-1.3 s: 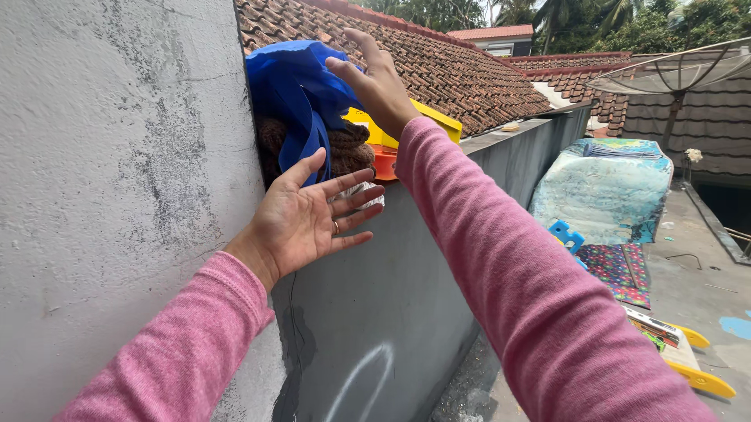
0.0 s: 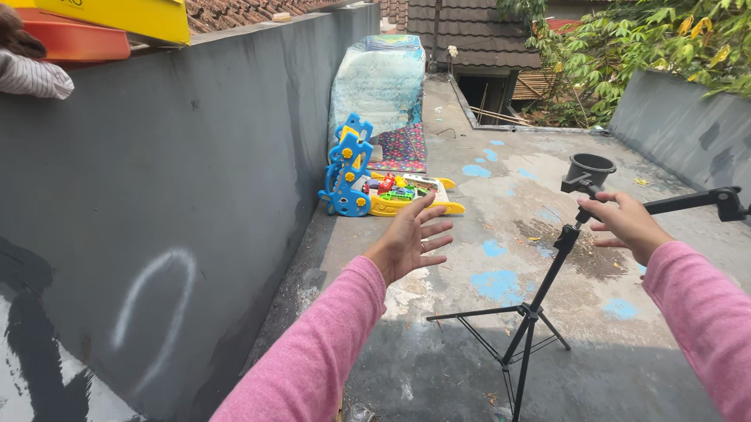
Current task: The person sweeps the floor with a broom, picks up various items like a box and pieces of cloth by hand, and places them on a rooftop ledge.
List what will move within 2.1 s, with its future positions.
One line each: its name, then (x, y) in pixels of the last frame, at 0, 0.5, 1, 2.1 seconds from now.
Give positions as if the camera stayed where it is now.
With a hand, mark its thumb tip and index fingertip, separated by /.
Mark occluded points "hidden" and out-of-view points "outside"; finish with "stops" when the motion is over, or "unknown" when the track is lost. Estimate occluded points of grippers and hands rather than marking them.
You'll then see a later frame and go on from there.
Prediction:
left hand: (430, 194)/(444, 208) (407, 178)/(418, 193) (427, 156)/(436, 173) outside

